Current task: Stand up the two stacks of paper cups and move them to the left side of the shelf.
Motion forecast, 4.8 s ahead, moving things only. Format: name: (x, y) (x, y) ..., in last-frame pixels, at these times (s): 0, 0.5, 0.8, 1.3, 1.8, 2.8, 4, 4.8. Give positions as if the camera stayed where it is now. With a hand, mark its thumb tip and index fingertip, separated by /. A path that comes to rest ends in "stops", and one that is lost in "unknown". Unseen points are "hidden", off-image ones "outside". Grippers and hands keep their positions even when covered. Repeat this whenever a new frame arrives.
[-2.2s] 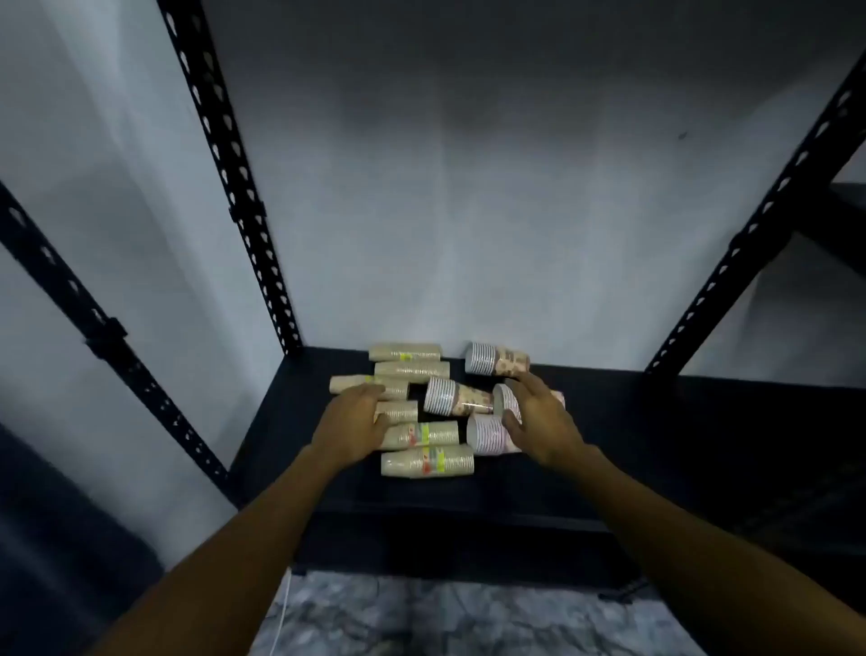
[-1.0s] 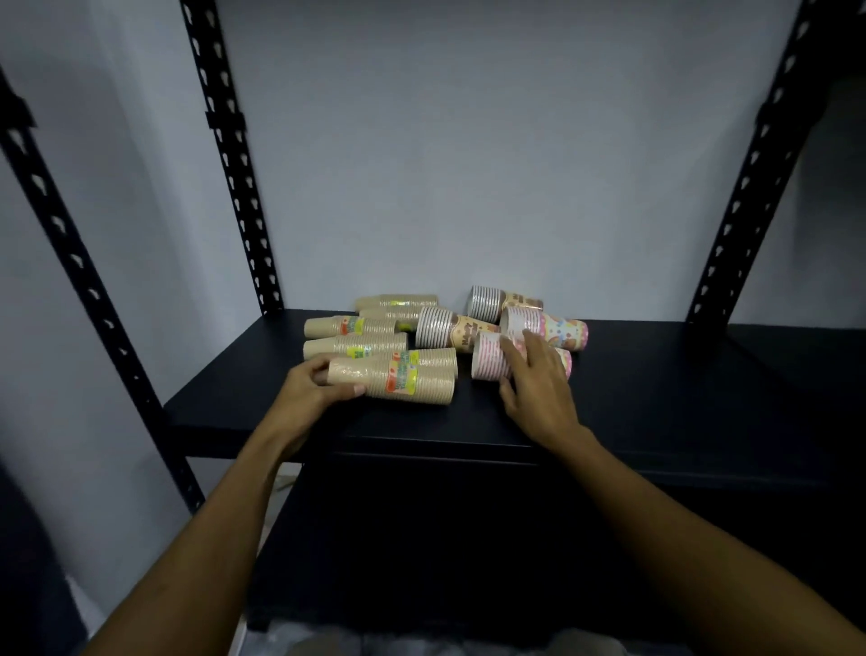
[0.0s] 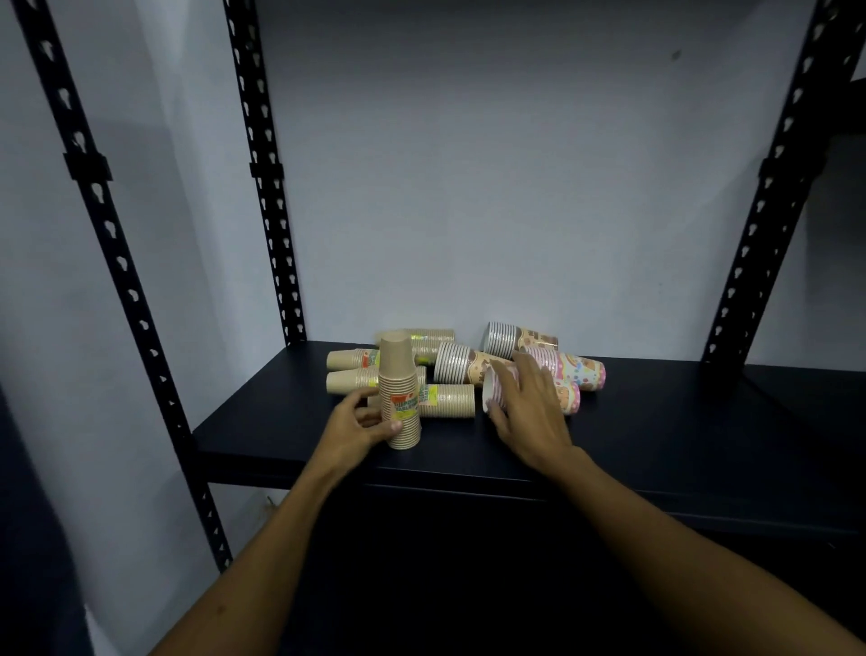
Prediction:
stack of tan paper cups: (399, 391) (392, 390) (390, 388) (384, 388) (386, 386) (415, 371) stops
stack of tan paper cups: (436, 400) (423, 399) (423, 402) (427, 400) (442, 378) (454, 371) stops
left hand: (401, 425)/(385, 390) (391, 422)/(384, 398) (389, 422)/(381, 398) (383, 421)/(375, 400) (390, 417)/(379, 398) (421, 402)/(408, 380) (411, 414)/(409, 385) (420, 416)/(414, 392)
right hand: (494, 403)/(498, 364) (450, 411)/(436, 380) (454, 416)/(439, 384) (457, 432)/(447, 391) (456, 417)/(459, 376) (452, 407)/(460, 370) (443, 414)/(460, 390) (449, 410)/(458, 376)

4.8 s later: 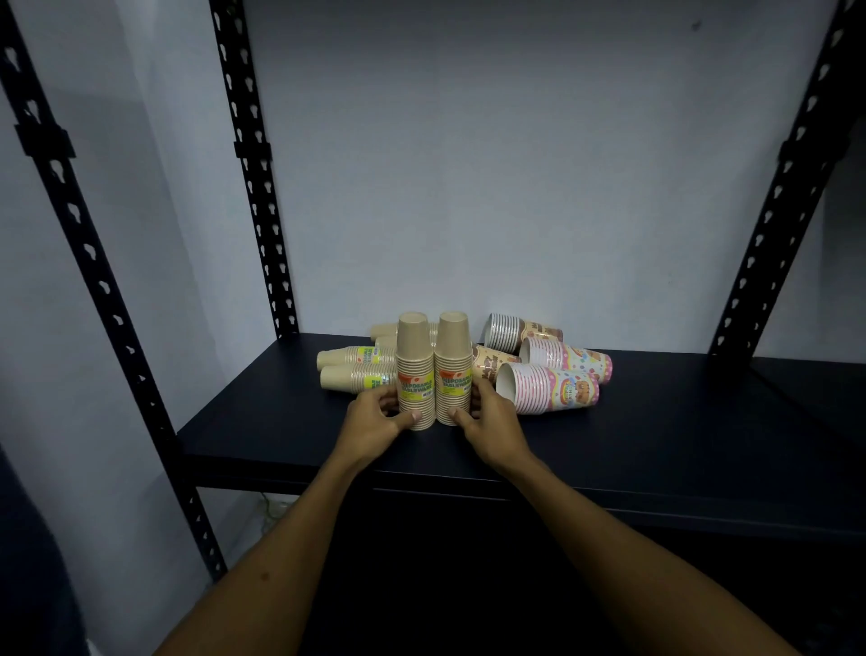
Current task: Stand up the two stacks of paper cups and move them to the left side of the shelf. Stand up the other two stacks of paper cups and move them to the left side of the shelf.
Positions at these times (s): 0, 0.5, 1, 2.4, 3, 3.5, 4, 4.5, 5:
stack of tan paper cups: (415, 372) (361, 384) (255, 384) (235, 357) stops
stack of tan paper cups: (453, 369) (402, 379) (295, 376) (273, 348) stops
stack of tan paper cups: (363, 379) (363, 379) (363, 379) (363, 379) (363, 379) (363, 379) (363, 379) (363, 379) (379, 397)
left hand: (421, 415)/(414, 389) (367, 431)/(357, 408) (266, 426)/(250, 405) (240, 393)/(228, 376) (240, 393)/(228, 376) (246, 394)/(207, 368) (235, 422)/(212, 401) (314, 438)/(309, 426) (323, 437)/(312, 414)
right hand: (451, 408)/(461, 372) (400, 419)/(408, 388) (297, 416)/(306, 388) (278, 388)/(288, 364) (277, 389)/(288, 366) (287, 389)/(300, 365) (358, 406)/(356, 394) (398, 415)/(408, 367) (416, 417)/(426, 381)

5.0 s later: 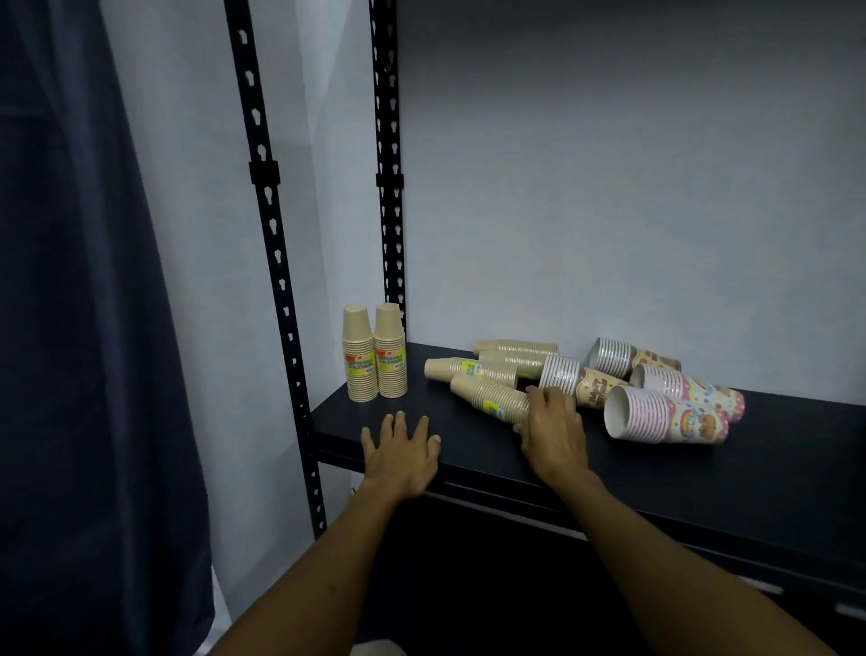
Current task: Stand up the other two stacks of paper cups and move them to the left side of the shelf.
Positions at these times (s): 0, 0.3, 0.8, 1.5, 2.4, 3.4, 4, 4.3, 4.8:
stack of tan paper cups: (492, 399) (527, 378) (527, 379) (547, 376) (545, 376) (543, 378) (540, 377) (541, 377) (529, 378)
stack of tan paper cups: (471, 371) (471, 371) (471, 371) (474, 390) (481, 368) (497, 372) (501, 374) (502, 374) (492, 376)
left hand: (432, 433)/(422, 412) (433, 434)/(421, 413) (435, 434)/(420, 414) (484, 372)/(450, 384) (492, 415)/(477, 373) (504, 419)/(490, 389) (509, 418)/(491, 390) (511, 420)/(491, 392) (502, 423)/(481, 398)
right hand: (519, 427)/(532, 394) (548, 413)/(558, 398) (534, 413)/(553, 387) (537, 417)/(548, 392) (533, 419)/(545, 385) (536, 417)/(544, 387) (533, 413)/(542, 386) (532, 414)/(545, 390) (523, 420)/(534, 391)

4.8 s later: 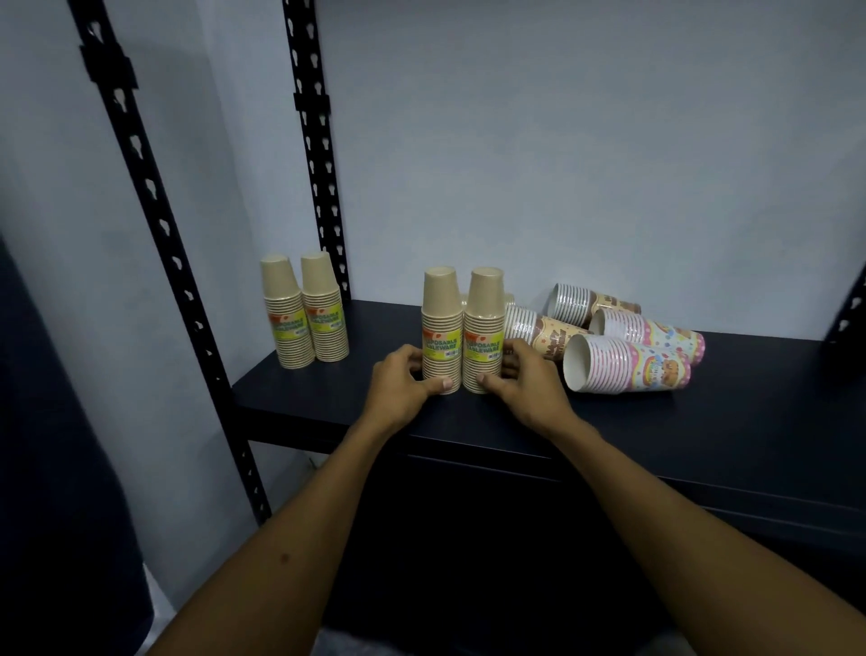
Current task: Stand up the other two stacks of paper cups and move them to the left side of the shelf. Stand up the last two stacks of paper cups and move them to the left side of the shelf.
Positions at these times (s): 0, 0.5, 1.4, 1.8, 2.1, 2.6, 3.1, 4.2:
stack of tan paper cups: (483, 331) (374, 333) (329, 325) stops
stack of tan paper cups: (442, 331) (332, 337) (288, 329) stops
stack of tan paper cups: (456, 318) (456, 318) (456, 318) (456, 318) (456, 318) (456, 318) (456, 318) (485, 317)
left hand: (454, 383)/(431, 357) (350, 386)/(330, 358) (308, 377)/(280, 358) (310, 377)/(279, 362) (310, 376)/(279, 361) (309, 376)/(275, 358) (294, 395)/(279, 378) (465, 336)/(451, 309)
right hand: (477, 378)/(489, 346) (375, 376)/(385, 345) (333, 367)/(341, 335) (334, 367)/(344, 344) (334, 366)/(345, 343) (335, 367)/(346, 341) (365, 371)/(380, 344) (492, 344)/(493, 335)

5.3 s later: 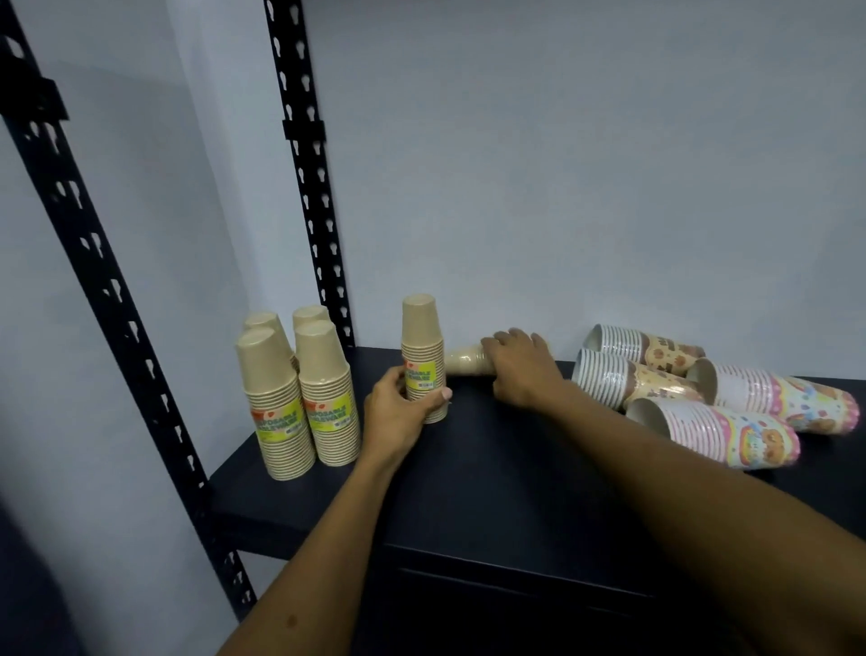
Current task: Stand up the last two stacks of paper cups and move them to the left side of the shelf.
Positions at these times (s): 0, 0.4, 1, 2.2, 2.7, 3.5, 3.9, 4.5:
stack of tan paper cups: (424, 358) (424, 359) (436, 368) (450, 371) (452, 372) (325, 428) (282, 434) (281, 432)
stack of tan paper cups: (468, 361) (473, 356) (506, 371) (496, 371) (497, 371) (379, 424) (334, 428) (332, 429)
left hand: (450, 392)/(423, 369) (450, 391)/(421, 368) (460, 429)/(426, 387) (467, 420)/(439, 390) (470, 426)/(441, 382) (350, 494)/(315, 454) (307, 497)/(269, 457) (302, 498)/(268, 468)
right hand: (500, 380)/(489, 348) (509, 377)/(503, 348) (524, 393)/(515, 359) (492, 418)/(502, 374) (493, 420)/(505, 379) (383, 479)/(393, 427) (340, 478)/(355, 427) (347, 489)/(354, 429)

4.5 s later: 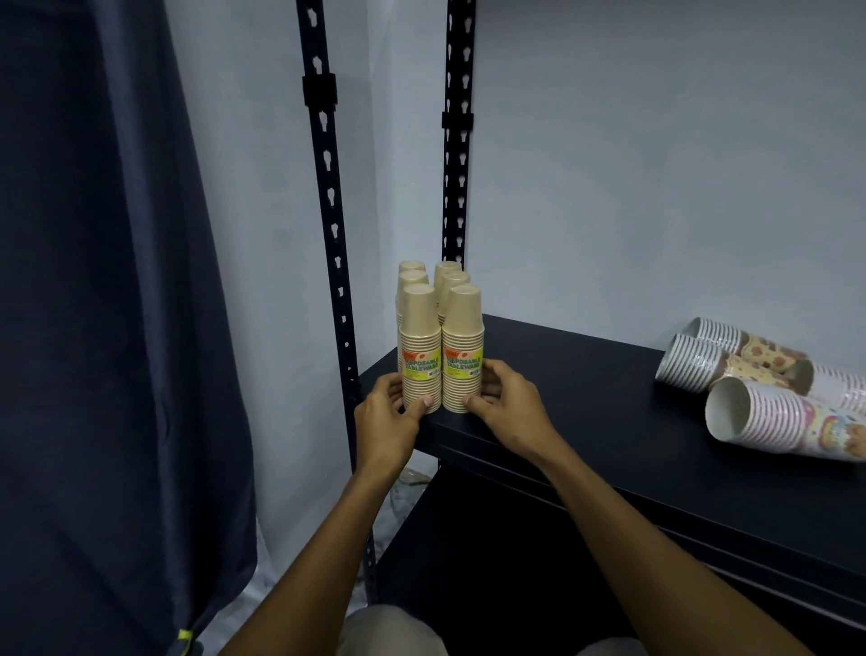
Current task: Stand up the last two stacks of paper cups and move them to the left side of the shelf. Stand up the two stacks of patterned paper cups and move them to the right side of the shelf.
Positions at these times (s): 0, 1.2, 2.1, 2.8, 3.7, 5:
stack of pink patterned paper cups: (793, 421) (793, 421) (793, 421) (791, 420) (646, 362) (635, 357)
stack of brown patterned paper cups: (717, 368) (717, 368) (717, 368) (717, 368) (717, 368) (756, 382)
left hand: (431, 397)/(406, 374) (433, 405)/(389, 369) (712, 429)/(702, 400) (802, 434)/(754, 407) (677, 409)/(633, 371) (668, 400)/(617, 369)
right hand: (463, 398)/(472, 358) (467, 401)/(480, 364) (843, 521)/(819, 509) outside (807, 455)/(808, 422) (760, 368)/(791, 328)

